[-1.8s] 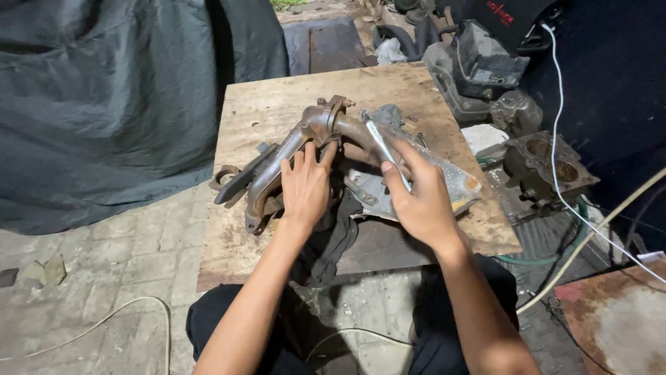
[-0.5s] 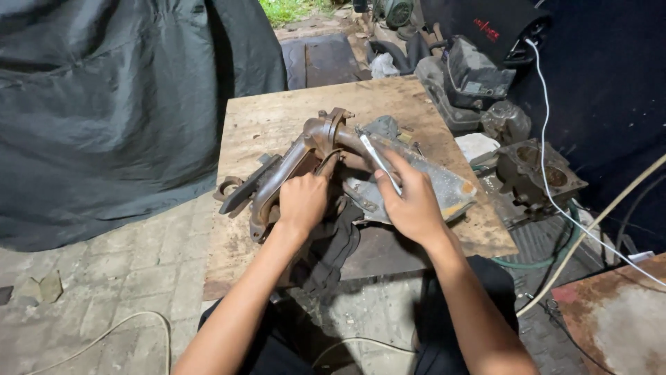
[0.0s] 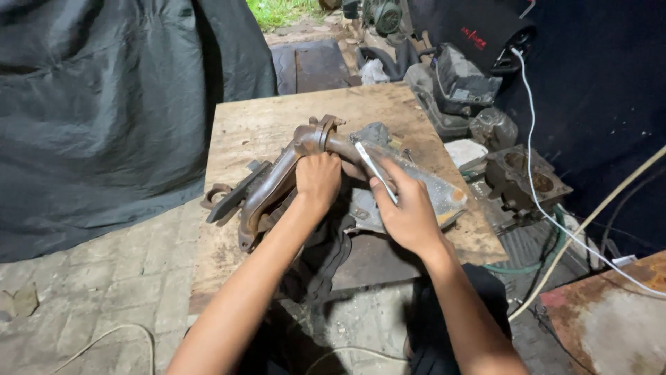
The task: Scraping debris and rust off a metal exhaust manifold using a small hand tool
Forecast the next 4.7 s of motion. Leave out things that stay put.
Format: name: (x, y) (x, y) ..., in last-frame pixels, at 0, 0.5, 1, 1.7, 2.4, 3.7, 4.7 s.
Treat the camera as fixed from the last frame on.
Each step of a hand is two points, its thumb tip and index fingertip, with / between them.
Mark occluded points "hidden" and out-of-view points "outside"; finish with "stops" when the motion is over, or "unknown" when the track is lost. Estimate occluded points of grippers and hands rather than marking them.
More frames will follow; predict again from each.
rusty metal exhaust manifold: (315, 143) (314, 144) (317, 140) (311, 145) (315, 147) (309, 144) (300, 143)
small silver-handled scraping tool: (373, 168) (369, 170) (370, 169) (375, 167) (414, 142) (409, 151) (404, 142)
left hand: (332, 167)/(331, 164) (314, 171)/(317, 169) (302, 174)/(320, 155) (306, 212)/(308, 198) (300, 181)/(277, 170) (291, 174)/(271, 169) (283, 168)/(266, 171)
right hand: (374, 176)/(364, 149) (371, 183)/(361, 158) (374, 183)/(359, 156) (375, 182)/(369, 159) (409, 162)/(407, 137) (407, 167)/(406, 139) (405, 162)/(410, 125)

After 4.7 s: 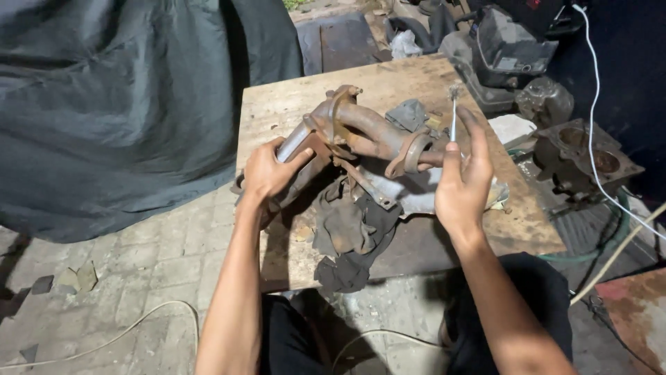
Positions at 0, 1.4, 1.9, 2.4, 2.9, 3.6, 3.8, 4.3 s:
small silver-handled scraping tool: (454, 123) (473, 124) (467, 127) (457, 145) (439, 102) (360, 95) (357, 113) (355, 128)
left hand: (316, 155)/(297, 158) (325, 165)/(307, 164) stops
right hand: (454, 146)/(461, 103) (475, 150)/(479, 102) (468, 153)/(470, 111) (465, 149)/(462, 135) (418, 101)/(420, 108) (353, 103)/(355, 108) (351, 131)/(352, 129) (361, 137)/(353, 135)

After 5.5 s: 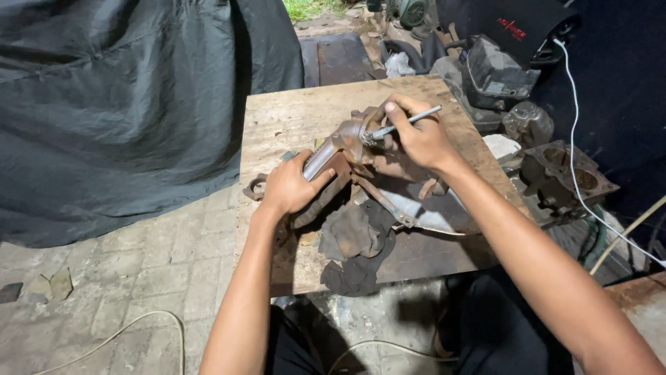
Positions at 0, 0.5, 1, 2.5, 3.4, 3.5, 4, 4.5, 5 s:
small silver-handled scraping tool: (403, 123) (408, 135) (389, 149) (390, 150) (390, 143) (390, 142) (371, 154) (393, 139) (395, 136)
right hand: (385, 104)/(380, 124) (395, 128)/(392, 139) (374, 149)/(360, 143) (369, 148)/(363, 143) (367, 150)/(359, 146) (373, 137)/(363, 132) (364, 148)/(357, 144) (374, 134)/(372, 137) (380, 130)/(379, 142)

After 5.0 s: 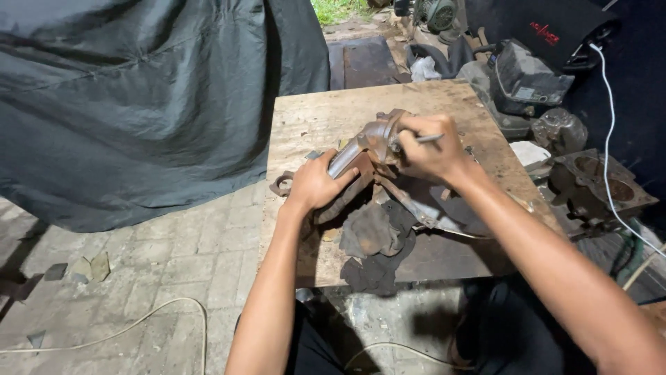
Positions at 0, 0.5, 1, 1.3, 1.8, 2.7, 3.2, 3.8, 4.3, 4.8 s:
small silver-handled scraping tool: (419, 141) (436, 133) (413, 144) (416, 142) (417, 146) (416, 147) (418, 148) (416, 149) (413, 146) (421, 146)
right hand: (405, 134)/(404, 146) (418, 121)/(407, 125) (395, 134)/(400, 145) (402, 134)/(396, 137) (398, 139)/(402, 150) (397, 139)/(398, 150) (400, 136)/(397, 144) (396, 142)/(388, 127) (399, 142)/(386, 133) (407, 136)/(401, 142)

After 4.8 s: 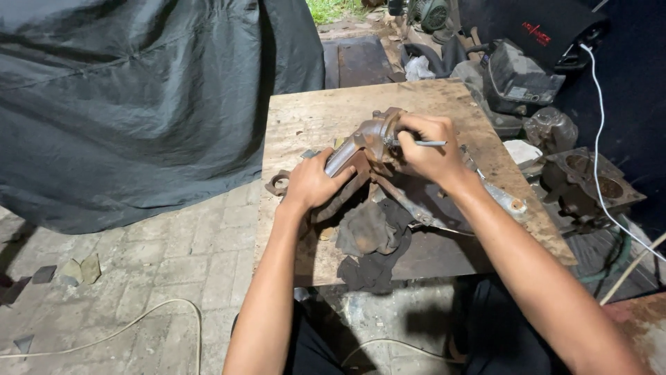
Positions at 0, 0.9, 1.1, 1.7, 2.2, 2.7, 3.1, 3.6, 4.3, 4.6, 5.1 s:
small silver-handled scraping tool: (418, 144) (417, 150) (417, 146) (414, 150) (415, 168) (390, 180) (409, 190) (406, 186) (397, 176) (395, 173) (410, 186)
right hand: (404, 134)/(398, 139) (412, 143)/(407, 153) (407, 138)/(406, 148) (406, 139)/(402, 144) (407, 175)/(420, 177) (378, 180)/(393, 184) (412, 190)/(403, 177) (412, 202)/(406, 182) (390, 188)/(391, 173) (389, 193)/(391, 181) (412, 214)/(413, 189)

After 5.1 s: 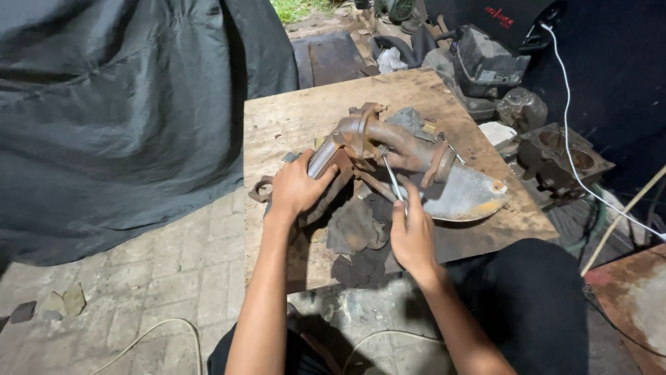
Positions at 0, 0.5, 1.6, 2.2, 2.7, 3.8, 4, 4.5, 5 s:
small silver-handled scraping tool: (393, 179) (379, 155) (380, 166) (370, 183) (380, 167) (380, 175) (375, 185) (384, 180) (382, 184)
right hand: (398, 207)/(397, 181) (369, 180)/(373, 156) (375, 195)/(377, 169) (365, 205)/(370, 180) (365, 186)/(370, 164) (373, 192)/(378, 165) (371, 193)/(377, 164) (375, 193)/(379, 165) (376, 198)/(378, 169)

